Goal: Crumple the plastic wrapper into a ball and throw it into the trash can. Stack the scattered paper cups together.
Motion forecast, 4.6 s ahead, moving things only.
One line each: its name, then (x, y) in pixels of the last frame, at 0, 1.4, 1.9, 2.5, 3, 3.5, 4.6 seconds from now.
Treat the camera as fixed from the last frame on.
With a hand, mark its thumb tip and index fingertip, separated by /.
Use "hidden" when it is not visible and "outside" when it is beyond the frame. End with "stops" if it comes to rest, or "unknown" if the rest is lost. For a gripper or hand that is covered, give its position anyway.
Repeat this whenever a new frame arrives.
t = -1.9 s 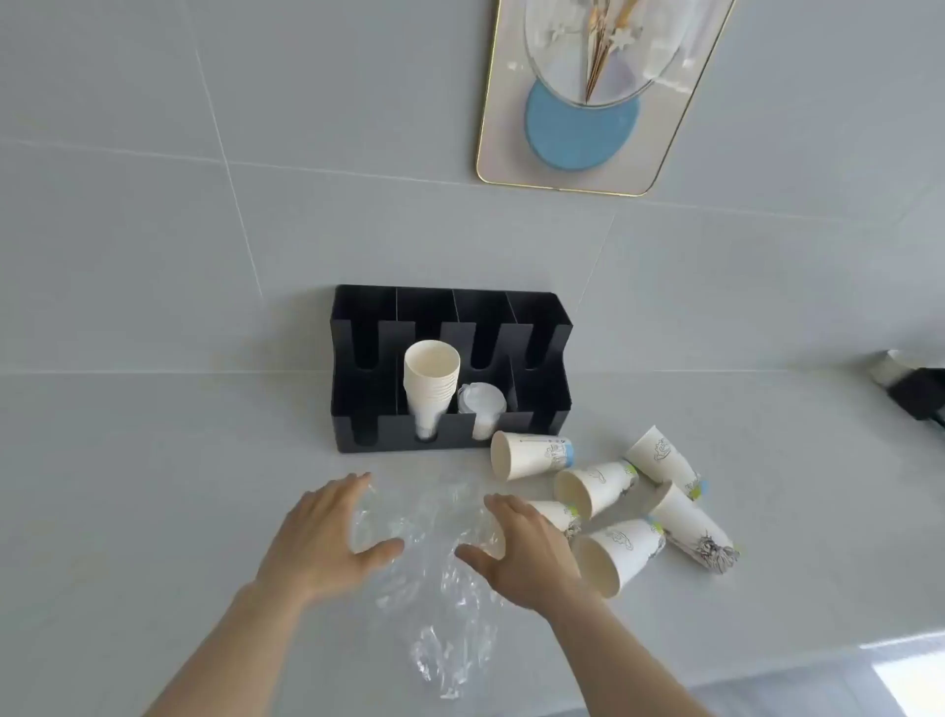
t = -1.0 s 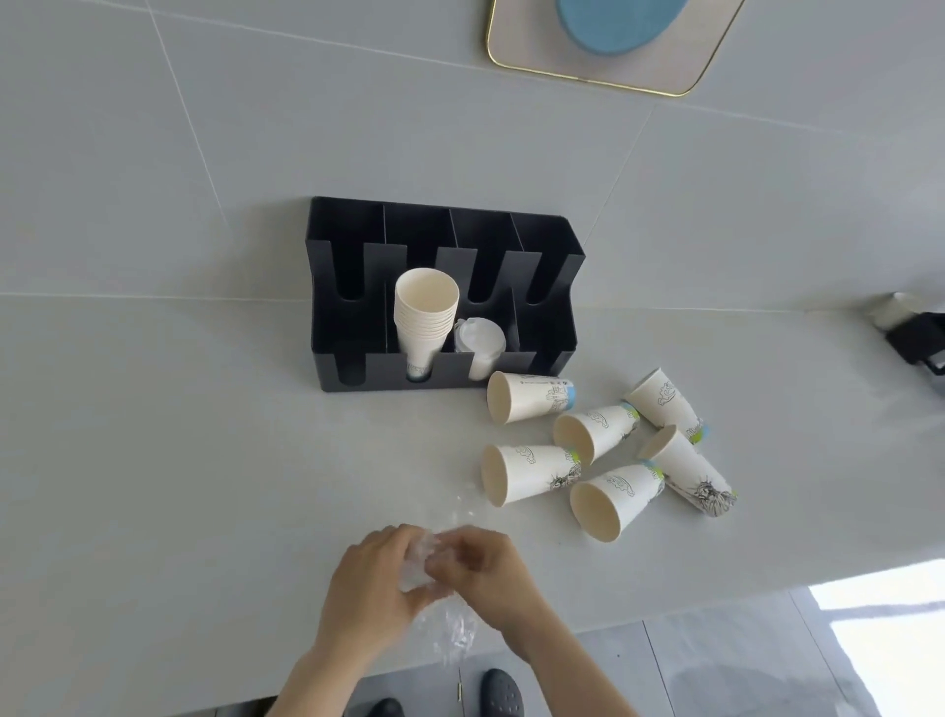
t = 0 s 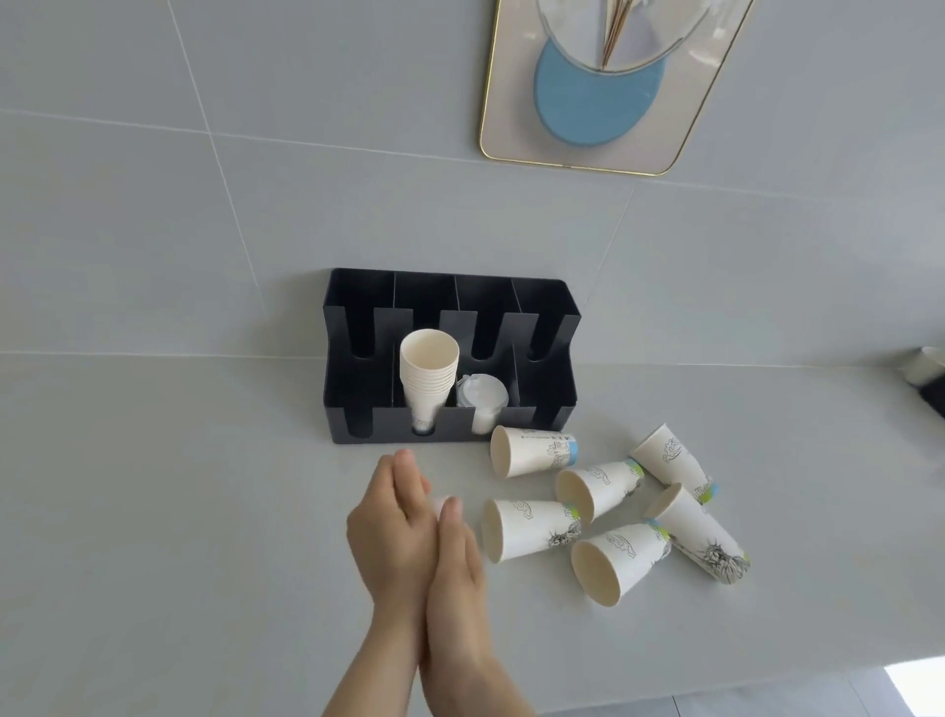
clear plastic wrapper: (437, 507) (458, 545) (262, 655) outside outside hidden hidden
white printed paper cup: (619, 560) (619, 560) (619, 560) (619, 560) (619, 560) (619, 560) (649, 529)
left hand: (399, 455)/(418, 502) (456, 573)/(430, 561) outside/(231, 709) outside outside outside (506, 568)/(494, 479)
right hand: (443, 507)/(405, 509) (461, 569)/(437, 533) (282, 664)/(283, 604) outside outside outside (605, 623)/(594, 514)

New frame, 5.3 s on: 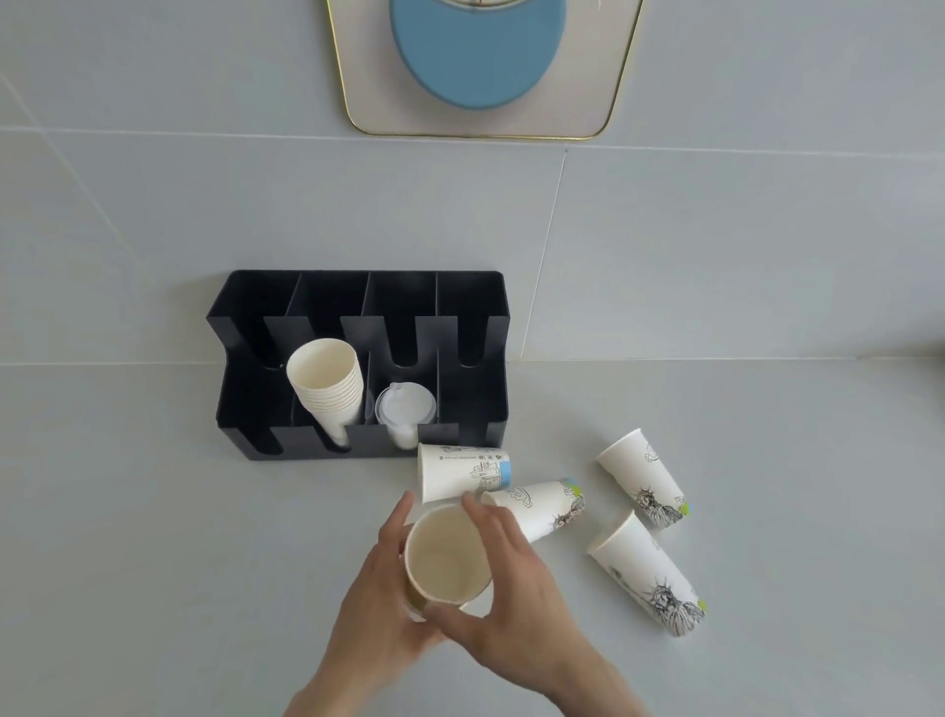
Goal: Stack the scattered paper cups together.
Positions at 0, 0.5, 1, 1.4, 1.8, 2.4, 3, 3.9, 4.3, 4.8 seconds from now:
white printed paper cup: (421, 606) (438, 587) (445, 594) (426, 591) (450, 575) (449, 580) (456, 584) (457, 577) (458, 566) (445, 567)
white printed paper cup: (447, 556) (437, 570) (443, 580) (413, 586) hidden hidden hidden hidden hidden hidden
white printed paper cup: (539, 507) (521, 509) (535, 485) (453, 529) (452, 550) (454, 546) hidden hidden hidden hidden
white printed paper cup: (647, 574) (647, 574) (647, 574) (647, 574) (647, 574) (571, 518) (460, 557) (460, 551) (458, 544) hidden
white printed paper cup: (642, 478) (642, 478) (642, 478) (642, 478) (642, 478) (642, 478) (642, 478) (619, 477) (514, 450) (450, 535)
left hand: (468, 621)/(410, 493) (464, 626)/(431, 523) (473, 633)/(437, 530) (469, 608)/(430, 521) (483, 609)/(437, 508) (483, 606)/(439, 507) (483, 615)/(447, 516) (494, 610)/(439, 505) (489, 600)/(439, 498) (478, 592)/(438, 499)
right hand: (424, 603)/(465, 489) (520, 544)/(508, 476) (507, 526)/(551, 449) (434, 582)/(468, 481) (475, 559)/(484, 498) (548, 541)/(587, 450) (448, 602)/(478, 497) (606, 502)/(647, 454) (498, 512)/(545, 413) (442, 576)/(465, 476)

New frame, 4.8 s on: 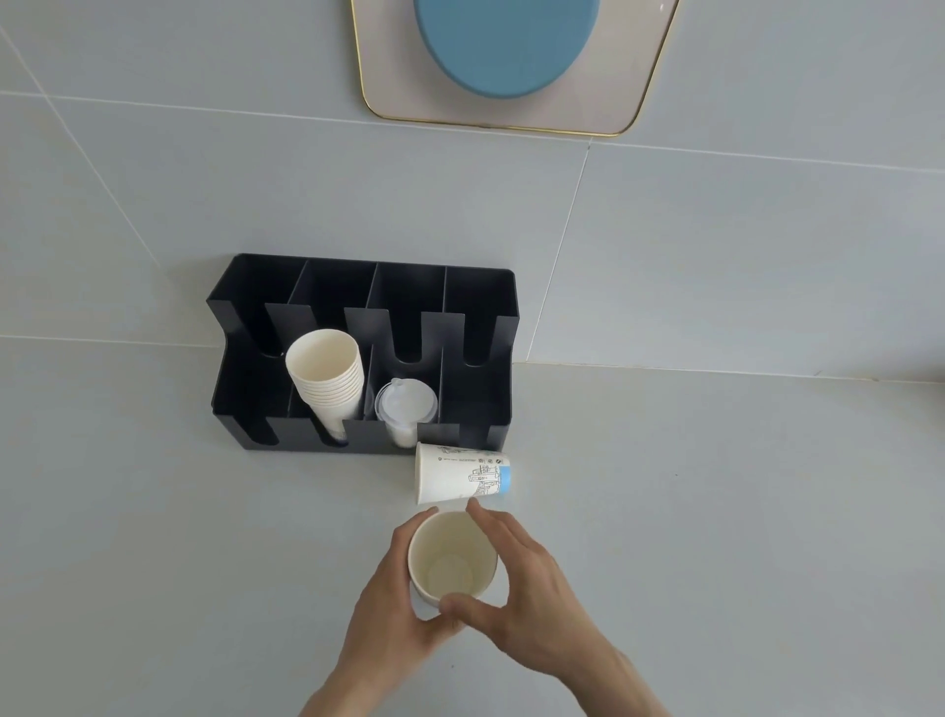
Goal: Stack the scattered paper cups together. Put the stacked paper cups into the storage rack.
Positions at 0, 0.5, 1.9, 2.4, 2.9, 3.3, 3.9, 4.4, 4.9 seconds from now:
white printed paper cup: (443, 588) (435, 600) (366, 579) (400, 571) (408, 586) (410, 588) (399, 534) (342, 408) (292, 375)
white printed paper cup: (452, 556) (436, 587) hidden hidden hidden hidden hidden hidden hidden
white printed paper cup: (462, 473) (462, 473) (384, 515) (405, 538) (407, 554) (410, 558) (400, 484) (346, 314) (302, 309)
left hand: (476, 616)/(439, 516) (467, 640)/(418, 529) (420, 593)/(366, 509) (439, 593)/(388, 506) (381, 616)/(354, 536) (362, 549)/(370, 561) (360, 479)/(375, 496) (302, 290)/(312, 334) (264, 295)/(274, 319)
right hand: (440, 598)/(469, 494) (491, 533)/(504, 491) (378, 561)/(404, 457) (388, 577)/(418, 483) (445, 532)/(476, 488) (457, 552)/(448, 568) (451, 475)/(437, 501) (402, 301)/(397, 339) (354, 301)/(348, 319)

